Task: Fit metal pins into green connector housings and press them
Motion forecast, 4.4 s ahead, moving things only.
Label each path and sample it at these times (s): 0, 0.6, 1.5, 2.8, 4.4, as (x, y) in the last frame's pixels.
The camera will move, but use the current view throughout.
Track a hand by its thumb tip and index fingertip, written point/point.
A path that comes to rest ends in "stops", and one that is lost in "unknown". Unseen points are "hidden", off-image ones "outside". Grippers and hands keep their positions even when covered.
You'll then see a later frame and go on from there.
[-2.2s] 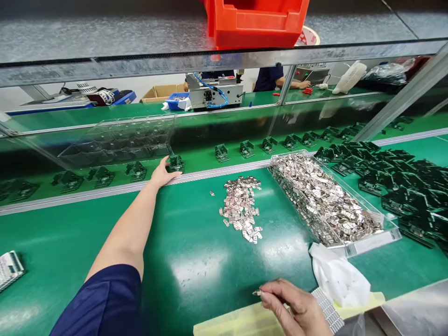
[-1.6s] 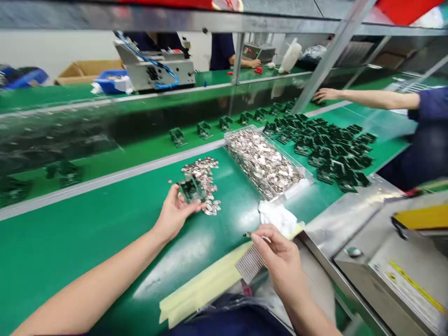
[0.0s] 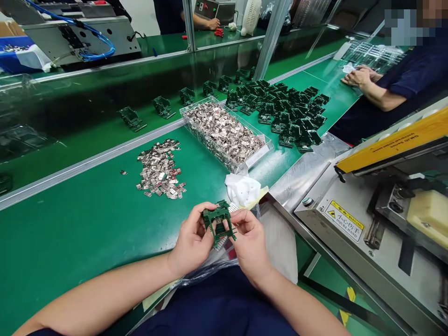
green connector housing: (219, 222) (224, 207) (231, 208) (357, 282) outside
green connector housing: hidden hidden outside outside (303, 234)
left hand: (218, 223)/(216, 209) (232, 213)/(219, 201) (233, 211)/(224, 196) (336, 277)/(351, 250) (315, 251)/(323, 227)
right hand: (222, 222)/(232, 224) (244, 230)/(241, 234) (240, 238)/(239, 242) (348, 310)/(405, 259) unknown

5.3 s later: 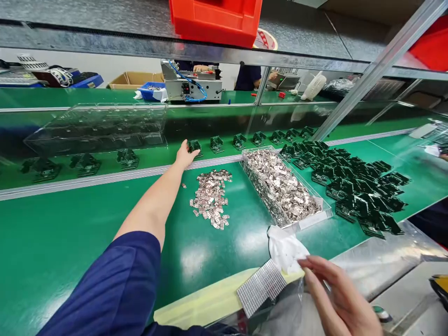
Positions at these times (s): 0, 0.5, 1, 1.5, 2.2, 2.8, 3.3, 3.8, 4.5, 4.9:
green connector housing: (194, 147) (206, 147) stops
green connector housing: (127, 159) (127, 159) (128, 156) (131, 155) (282, 280) (278, 287) (275, 286) (274, 295) (283, 277) (286, 271)
small metal pin: hidden hidden (218, 201) (259, 253) (293, 292) hidden hidden hidden hidden hidden
left hand: (200, 151)/(189, 141) (136, 171)/(112, 158) (142, 166)/(119, 147) (151, 163)/(129, 149) (278, 292)/(270, 255) (269, 287)/(268, 264) (270, 287)/(265, 265) (269, 292)/(264, 270) (284, 282)/(266, 259) (286, 275)/(268, 250)

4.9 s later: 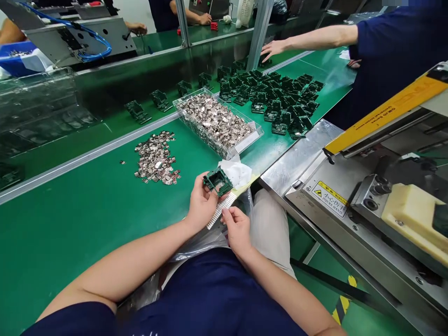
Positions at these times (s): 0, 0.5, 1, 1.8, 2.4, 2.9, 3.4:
green connector housing: (218, 182) (219, 182) (223, 183) (218, 185) (224, 190) (248, 203) outside
left hand: (223, 186)/(213, 178) (223, 185)/(215, 176) (227, 187)/(219, 176) (219, 188)/(214, 176) (220, 196)/(219, 181) (243, 207)/(246, 189) outside
right hand: (224, 208)/(222, 218) (225, 211)/(225, 223) (227, 211)/(224, 219) (238, 206)/(233, 205) (225, 190)/(226, 194) (251, 225)/(262, 184) outside

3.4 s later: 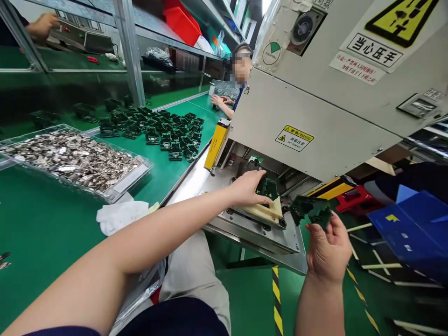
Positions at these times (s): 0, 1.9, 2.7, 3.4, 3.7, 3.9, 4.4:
green connector housing: (267, 189) outside outside stops
green connector housing: hidden hidden hidden hidden hidden outside (8, 275)
small metal pin: hidden hidden hidden hidden (105, 234) (69, 247) (79, 259)
left hand: (271, 203)/(267, 174) outside unknown

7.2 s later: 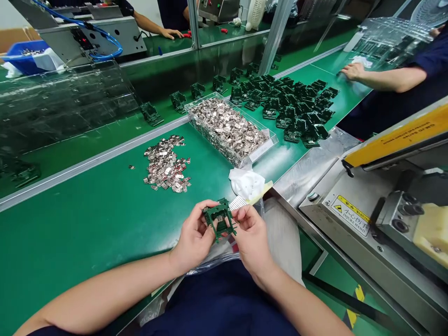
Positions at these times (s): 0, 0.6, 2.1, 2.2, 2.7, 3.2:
green connector housing: (220, 219) (232, 196) (241, 202) (242, 203) (242, 204) (285, 235)
left hand: (221, 221)/(217, 206) (242, 204)/(229, 191) (238, 212)/(235, 194) (238, 212)/(236, 194) (236, 210)/(234, 193) (279, 234)/(278, 213)
right hand: (225, 217)/(240, 222) (256, 224)/(252, 226) (244, 206)/(244, 210) (245, 206)/(245, 212) (243, 203)/(242, 208) (292, 263)/(312, 215)

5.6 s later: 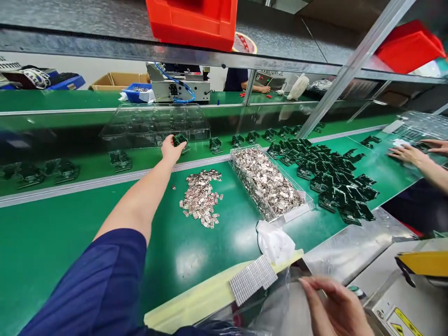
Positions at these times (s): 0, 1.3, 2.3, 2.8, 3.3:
green connector housing: (179, 141) (191, 145) stops
green connector housing: (120, 161) (132, 171) (223, 256) (225, 259) (232, 276)
left hand: (186, 145)/(175, 137) (154, 179)/(136, 169) (230, 271)/(224, 241) (224, 261)/(223, 244) (233, 274)/(230, 255)
right hand: (306, 288)/(316, 285) (226, 212)/(227, 214) (229, 259)/(228, 264) (230, 261)/(230, 264) (234, 272)/(238, 278)

